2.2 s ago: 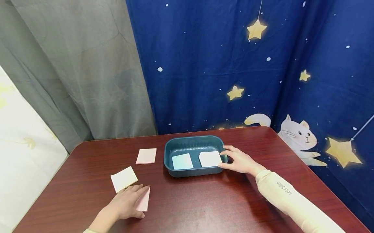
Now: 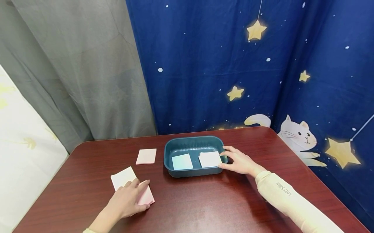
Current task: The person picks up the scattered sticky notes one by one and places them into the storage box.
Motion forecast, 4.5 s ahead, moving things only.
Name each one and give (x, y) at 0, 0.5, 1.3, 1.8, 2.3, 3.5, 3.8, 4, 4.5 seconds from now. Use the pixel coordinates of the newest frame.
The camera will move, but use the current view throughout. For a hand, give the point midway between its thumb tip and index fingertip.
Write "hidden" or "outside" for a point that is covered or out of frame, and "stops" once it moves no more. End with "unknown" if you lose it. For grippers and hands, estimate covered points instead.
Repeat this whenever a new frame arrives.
pink sticky note pad: (146, 197) (145, 201) (145, 200) (146, 192) (149, 185) (169, 165) (171, 162) (173, 160) (174, 158)
left hand: (145, 194) (143, 195) (141, 185) (144, 178) (148, 171) (167, 153) (171, 151) (173, 150) (174, 148)

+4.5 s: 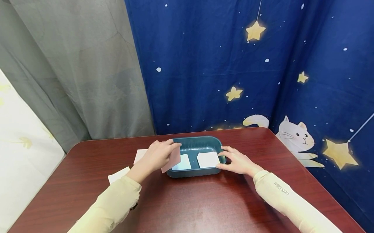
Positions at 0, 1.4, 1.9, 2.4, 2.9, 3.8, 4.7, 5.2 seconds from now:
pink sticky note pad: (172, 159) (180, 159) (181, 160) stops
left hand: (172, 148) (181, 150) (180, 151) (178, 152) (179, 153) (172, 152) (166, 157) (156, 163)

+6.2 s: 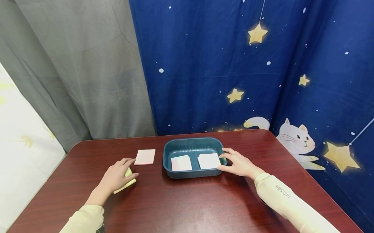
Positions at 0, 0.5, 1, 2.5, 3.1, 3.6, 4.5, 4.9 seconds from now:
yellow sticky note pad: (127, 181) (127, 181) (126, 180) (130, 181) (130, 181) (129, 182) (137, 178) (145, 173)
left hand: (133, 167) (127, 171) (125, 175) (128, 178) (129, 177) (123, 169) (129, 162) (135, 156)

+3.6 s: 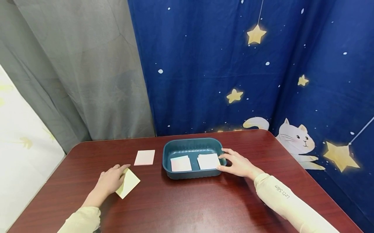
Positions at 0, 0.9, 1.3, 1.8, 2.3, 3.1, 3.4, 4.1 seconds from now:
yellow sticky note pad: (127, 183) (132, 176) (138, 171) (148, 162) (156, 158) (169, 154) (172, 154) (175, 155)
left hand: (123, 170) (129, 163) (135, 157) (146, 149) (154, 146) (170, 143) (173, 143) (177, 144)

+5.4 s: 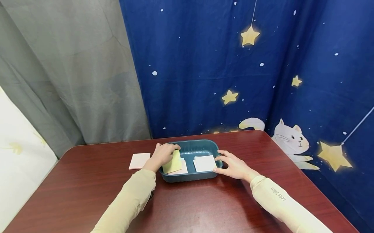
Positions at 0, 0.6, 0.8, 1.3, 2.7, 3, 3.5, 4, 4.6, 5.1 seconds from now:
left hand: (173, 151) (173, 153) (173, 153) (166, 146) (146, 141) (143, 143) (140, 147) (138, 151) (141, 155) (142, 155)

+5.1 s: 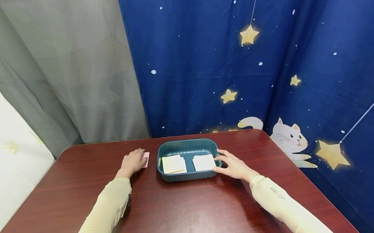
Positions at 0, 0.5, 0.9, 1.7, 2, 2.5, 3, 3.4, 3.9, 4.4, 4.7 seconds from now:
left hand: (141, 154) (141, 155) (141, 157) (136, 158) (136, 159) (138, 163) (140, 162) (140, 162) (134, 158) (134, 153) (135, 148)

